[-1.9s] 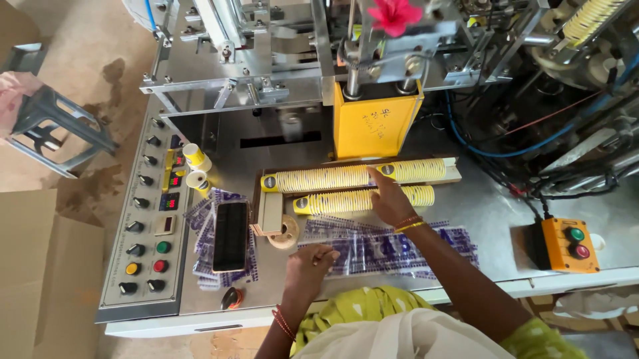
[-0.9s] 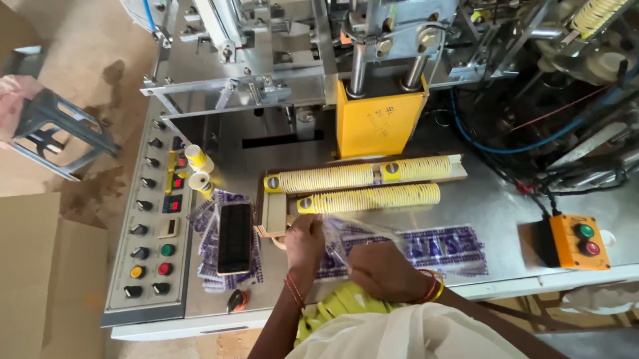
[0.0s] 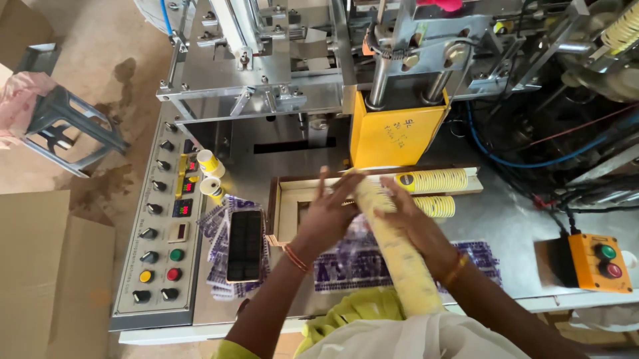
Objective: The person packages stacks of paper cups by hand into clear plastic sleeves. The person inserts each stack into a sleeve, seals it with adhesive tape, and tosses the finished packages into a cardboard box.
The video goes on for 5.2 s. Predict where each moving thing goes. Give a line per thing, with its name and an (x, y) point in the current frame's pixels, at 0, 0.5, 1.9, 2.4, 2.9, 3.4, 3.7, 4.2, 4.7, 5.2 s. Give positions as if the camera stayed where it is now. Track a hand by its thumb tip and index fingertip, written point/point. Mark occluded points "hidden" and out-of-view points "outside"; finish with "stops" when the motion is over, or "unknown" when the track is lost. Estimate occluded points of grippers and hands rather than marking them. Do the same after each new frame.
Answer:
stack of yellow paper cups: (397, 247) (385, 260) (393, 276) (374, 307) (376, 311) (375, 309) (367, 307) (378, 318) (377, 318) (372, 291)
clear plastic sleeve with purple print: (354, 229) (345, 170) (387, 270) (370, 278) (378, 295) (374, 288) (366, 288) (376, 294) (378, 297) (374, 285)
left hand: (351, 218)/(356, 215) (331, 166)/(340, 153) (347, 289)/(357, 265) (359, 274)/(374, 259) (383, 308)/(382, 288) (365, 287)/(368, 272) (353, 281)/(349, 289) (369, 296)/(375, 293) (371, 292)/(378, 287) (375, 307)/(364, 262)
right hand: (381, 212)/(377, 183) (365, 230)/(354, 189) (421, 259)/(414, 247) (408, 309)/(395, 294) (388, 275)/(378, 265) (384, 280)/(378, 246) (378, 288)/(381, 275) (385, 295)/(388, 277) (392, 287)/(400, 295) (409, 283)/(420, 296)

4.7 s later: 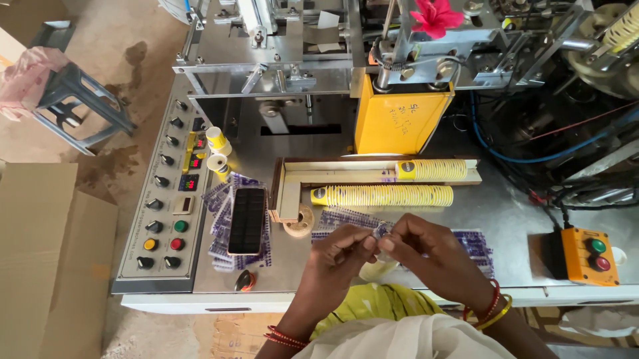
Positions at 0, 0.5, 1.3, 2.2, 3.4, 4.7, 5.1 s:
stack of yellow paper cups: (377, 267) (375, 246) hidden hidden hidden hidden hidden
stack of yellow paper cups: (381, 195) (381, 195) (381, 195) (422, 186) (407, 166) stops
clear plastic sleeve with purple print: (419, 253) (419, 253) (419, 253) (419, 253) (417, 169) (432, 188) (442, 163)
left hand: (373, 245)/(379, 242) (376, 257)/(367, 216) (25, 218)/outside (376, 217)/(367, 199) (362, 230)/(354, 227) (371, 222)/(377, 212) (374, 214)/(376, 212)
right hand: (392, 243)/(400, 252) (408, 241)/(418, 253) (486, 178)/(501, 172) (495, 199)/(493, 192) (374, 229)/(368, 216) (384, 224)/(388, 226) (385, 217)/(389, 221)

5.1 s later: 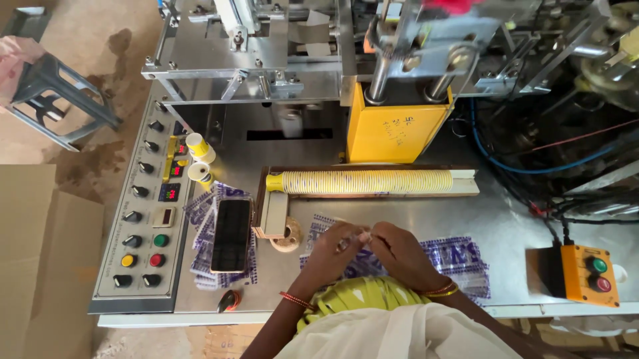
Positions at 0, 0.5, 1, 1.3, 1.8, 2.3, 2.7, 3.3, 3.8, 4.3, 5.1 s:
stack of yellow paper cups: (315, 182) (315, 182) (315, 182) (315, 182) (315, 182) (322, 179) (321, 181) (355, 217) (385, 256) (382, 282) (377, 256)
stack of yellow paper cups: (401, 182) (401, 182) (401, 182) (401, 182) (401, 178) (415, 178) (436, 176) (435, 181) stops
clear plastic sleeve with purple print: (419, 257) (419, 258) (414, 257) (386, 258) (398, 256) (400, 255) (379, 244) (328, 228) (333, 233) (350, 204) (386, 265)
left hand: (361, 236)/(364, 232) (358, 237)/(361, 230) (332, 234)/(332, 231) (321, 218)/(322, 224) (362, 217)/(359, 217) (367, 214)/(362, 217) (322, 210)/(311, 211) (319, 204)/(317, 204) (339, 182)/(345, 177) (373, 249)/(387, 240) (429, 341)/(435, 324)
right hand: (372, 241)/(377, 244) (371, 242)/(372, 249) (363, 265)/(368, 264) (383, 215)/(389, 213) (399, 190)/(407, 169) (382, 192)/(383, 168) (407, 184)/(412, 167) (377, 215)/(370, 196) (379, 224)/(363, 174) (397, 268)/(376, 240) (393, 281)/(393, 252)

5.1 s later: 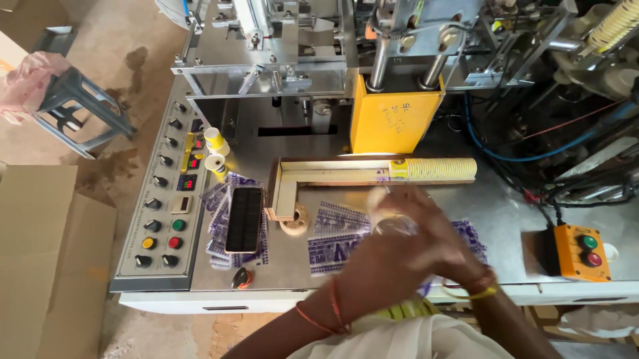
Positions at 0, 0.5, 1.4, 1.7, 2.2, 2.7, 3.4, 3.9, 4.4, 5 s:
stack of yellow paper cups: (387, 207) (399, 227) (396, 258) (376, 259) (367, 261) (368, 250) (226, 226) outside hidden hidden
stack of yellow paper cups: (432, 170) (432, 170) (432, 170) (432, 170) (432, 170) (432, 170) (432, 170) (449, 162) (379, 171) (324, 167)
clear plastic sleeve with purple print: (394, 223) (400, 230) (389, 241) (378, 242) (367, 248) (373, 240) (217, 224) outside hidden hidden
clear plastic sleeve with purple print: (354, 251) (354, 251) (354, 251) (354, 251) (354, 251) (354, 251) (354, 251) (354, 251) (386, 230) (391, 228)
left hand: (434, 275)/(439, 263) (365, 246)/(374, 242) (386, 251)/(380, 237) (371, 235)/(378, 216) (357, 236)/(359, 239) (354, 231)/(357, 224) (205, 232)/(166, 209) (195, 210)/(168, 199) (328, 248)/(311, 243) (325, 247)/(314, 241)
right hand: (402, 237)/(400, 211) (446, 190)/(445, 184) (392, 215)/(380, 208) (386, 219)/(382, 197) (375, 247)/(377, 240) (401, 226)/(403, 234) (455, 206)/(455, 207) (477, 170)/(497, 162) (433, 184)/(457, 168) (385, 207)/(385, 198)

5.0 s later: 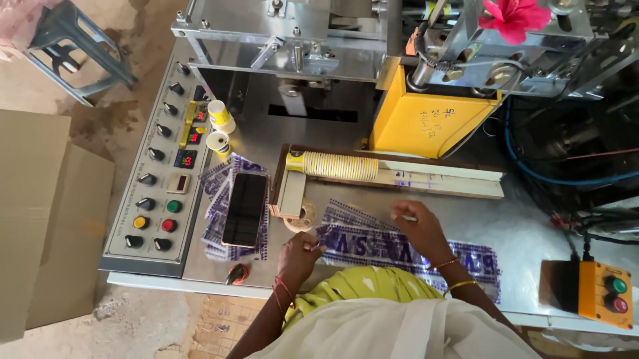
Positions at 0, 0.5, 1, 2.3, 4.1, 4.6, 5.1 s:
clear plastic sleeve with purple print: (399, 251) (400, 251) (411, 255) (429, 253) hidden hidden (419, 246)
left hand: (324, 248)/(312, 240) (315, 245)/(309, 247) (351, 254)/(324, 257) (368, 235)/(361, 235) unknown
right hand: (394, 217)/(396, 205) (389, 224)/(388, 215) (359, 230)/(353, 211) (370, 232)/(379, 229) outside outside unknown

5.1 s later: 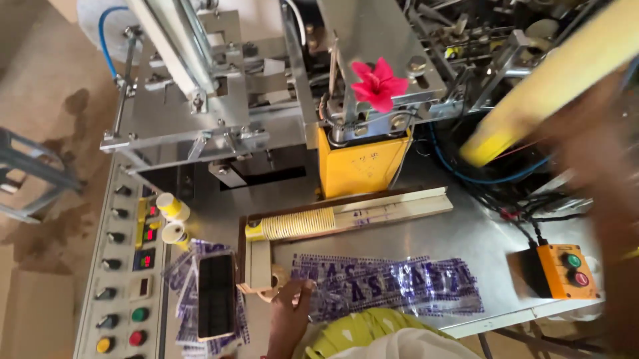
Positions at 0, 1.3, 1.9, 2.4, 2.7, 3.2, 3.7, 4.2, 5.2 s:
stack of yellow paper cups: (291, 224) (301, 224) (302, 224) (310, 229) (317, 264) (313, 297) (307, 322) (306, 327) (304, 322)
stack of yellow paper cups: hidden (395, 206) (411, 203) (422, 206) stops
clear plastic sleeve with purple print: (387, 284) (396, 283) (392, 283) (356, 277) (311, 283) (343, 303) (339, 316) (339, 323) (335, 323)
left hand: (308, 284)/(309, 283) (360, 251)/(356, 255) (341, 250)/(337, 258) (273, 246)/(270, 249) (263, 240)/(262, 229) (243, 249)/(263, 246) (227, 281)/(247, 275) (223, 289)/(244, 283) (220, 288)/(242, 283)

